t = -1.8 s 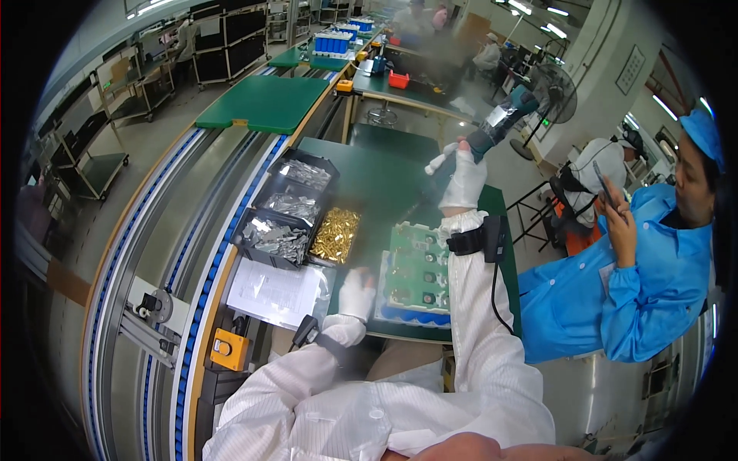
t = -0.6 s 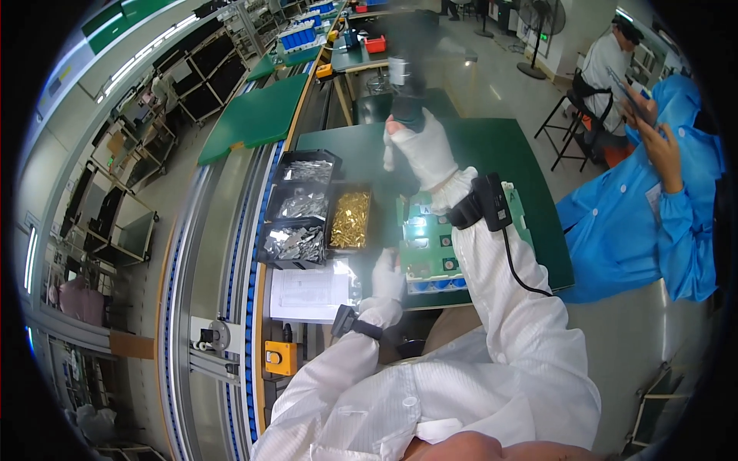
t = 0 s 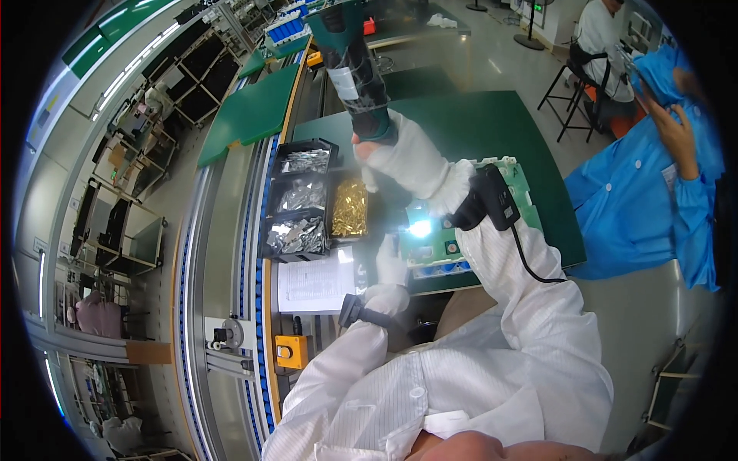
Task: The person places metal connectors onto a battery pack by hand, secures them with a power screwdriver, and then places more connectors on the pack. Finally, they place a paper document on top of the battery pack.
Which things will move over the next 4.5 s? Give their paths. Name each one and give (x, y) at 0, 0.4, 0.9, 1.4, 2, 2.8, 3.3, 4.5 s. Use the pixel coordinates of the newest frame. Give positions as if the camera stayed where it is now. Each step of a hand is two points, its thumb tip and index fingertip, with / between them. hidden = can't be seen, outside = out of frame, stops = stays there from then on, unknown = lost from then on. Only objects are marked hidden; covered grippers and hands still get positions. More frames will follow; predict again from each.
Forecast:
teal power screwdriver: (364, 101) (393, 113) (378, 126) (352, 160) (404, 211) stops
left hand: (399, 240)/(403, 232) (394, 238)/(402, 234) (397, 238)/(404, 234) (364, 221)/(367, 221) (392, 253)/(378, 243) (395, 223)/(387, 221) (395, 214)/(383, 214) (406, 238)/(393, 233)
right hand: (349, 151)/(356, 138) (400, 148)/(373, 143) (387, 150)/(365, 150) (362, 176)/(365, 169) (405, 175)/(404, 174) (400, 200)/(401, 196) (392, 203)/(393, 195) (391, 168)/(397, 160)

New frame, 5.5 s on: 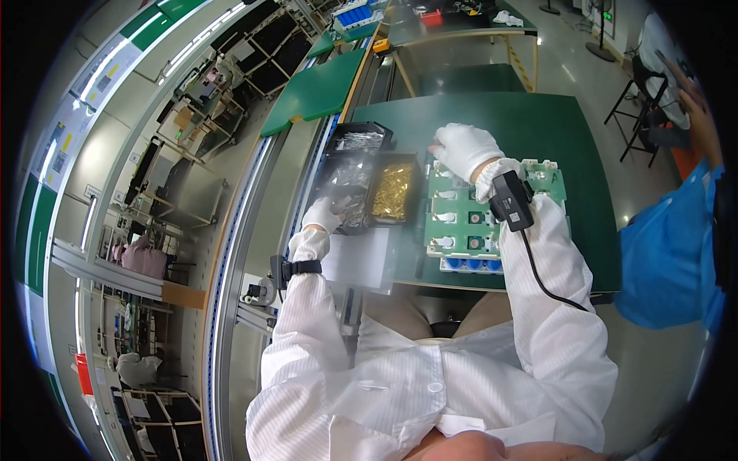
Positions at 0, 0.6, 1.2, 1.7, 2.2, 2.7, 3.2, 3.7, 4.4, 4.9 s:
bunch of silver metal connectors: hidden hidden hidden (332, 197) (340, 206) (344, 204) (348, 202) (351, 200) (349, 201) (334, 197)
left hand: (341, 215)/(332, 199) (349, 210)/(344, 202) (340, 205)/(340, 198) (342, 196)/(336, 191) (342, 217)/(338, 204) (339, 205)/(334, 199) (341, 213)/(338, 203) (350, 209)/(346, 203) (353, 208)/(346, 203) (339, 203)/(335, 199)

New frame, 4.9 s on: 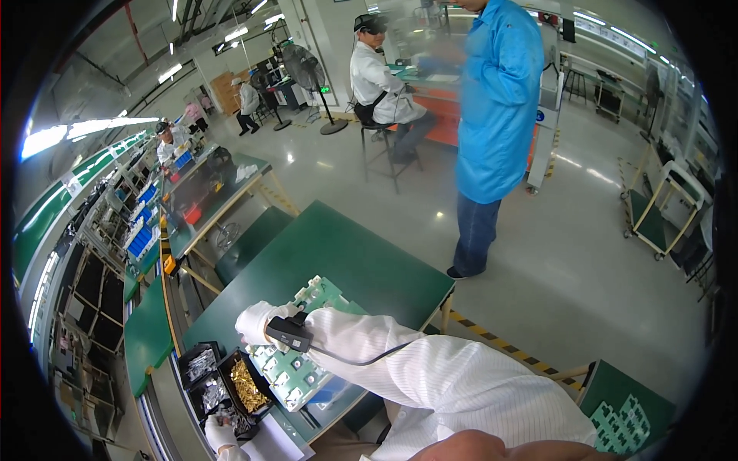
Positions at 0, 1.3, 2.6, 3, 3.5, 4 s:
bunch of silver metal connectors: (221, 417) (224, 411) (295, 412) (327, 433) (343, 436) (337, 430)
left hand: (229, 419)/(224, 419) (224, 416)/(220, 415) (286, 413)/(300, 404) (312, 428)/(322, 424) (313, 427)/(331, 426) (305, 432)/(320, 433)

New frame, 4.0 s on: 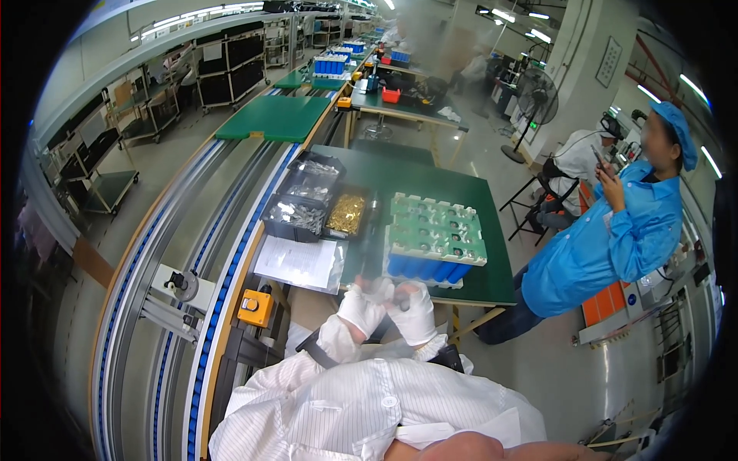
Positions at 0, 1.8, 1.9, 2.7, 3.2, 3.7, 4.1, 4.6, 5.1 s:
bunch of silver metal connectors: (385, 293) (384, 309) (385, 309) (391, 317) (391, 318) (389, 310) stops
left hand: (355, 275)/(367, 284) (375, 285)/(397, 299) (375, 286)/(397, 299) (383, 295)/(398, 305) stops
right hand: (386, 304)/(400, 292) (382, 327)/(386, 291) (382, 328)/(385, 291) (382, 331)/(386, 301) stops

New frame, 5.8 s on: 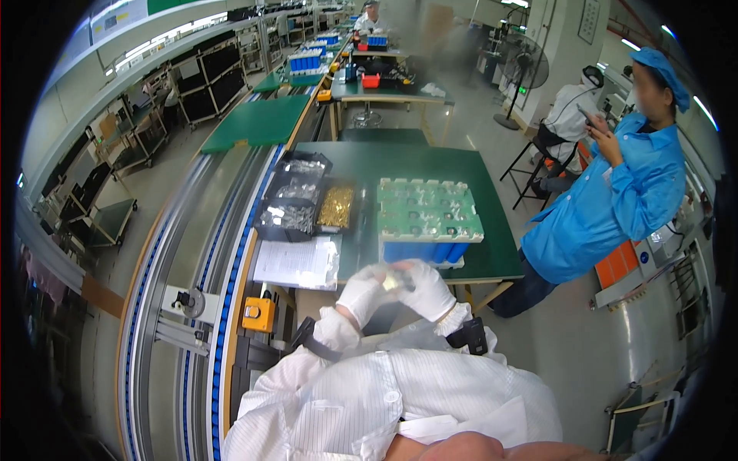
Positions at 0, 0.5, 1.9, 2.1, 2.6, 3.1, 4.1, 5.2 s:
bunch of silver metal connectors: (391, 280) (387, 270) (394, 259) (397, 255) (393, 252) (384, 254) (466, 272) (450, 279)
silver metal connector: hidden (401, 270) (417, 182) (416, 183) hidden hidden hidden hidden
silver metal connector: hidden hidden hidden hidden hidden hidden (506, 195) (488, 196)
left hand: (383, 272)/(389, 267) (390, 267)/(393, 267) (390, 257)/(393, 255) (393, 251)/(393, 251) (387, 249)/(390, 249) (396, 253)/(394, 258) (470, 273)/(466, 275) (457, 282)/(448, 281)
right hand: (396, 289)/(399, 267) (404, 270)/(407, 264) (422, 183)/(424, 182) (422, 184)/(423, 184) (418, 182)/(417, 180) (405, 231)/(404, 231) (507, 193)/(504, 193) (488, 196)/(485, 194)

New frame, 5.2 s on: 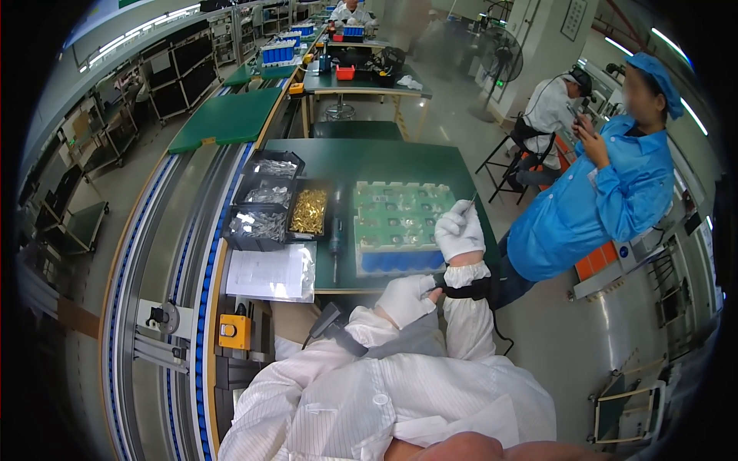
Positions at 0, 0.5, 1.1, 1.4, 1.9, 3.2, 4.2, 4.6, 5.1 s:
bunch of silver metal connectors: (434, 292) (425, 294) (417, 297) (410, 291) (407, 290) (379, 268) (379, 260) stops
silver metal connector: (472, 202) (460, 195) (452, 196) (447, 190) (438, 194) (403, 192) hidden hidden hidden
silver metal connector: hidden hidden hidden hidden hidden hidden (392, 247) (402, 215) (398, 220)
left hand: (442, 294)/(431, 294) (438, 308)/(433, 299) (424, 303)/(421, 299) (409, 300)/(415, 291) (406, 295)/(411, 288) (384, 271)/(386, 269) (382, 258)/(386, 256) stops
right hand: (472, 202)/(470, 200) (465, 200)/(461, 200) (462, 194)/(459, 194) (453, 187)/(453, 187) (442, 190)/(442, 189) (405, 206)/(408, 200) (398, 245)/(398, 240) (410, 212)/(410, 208) (406, 216)/(406, 211)

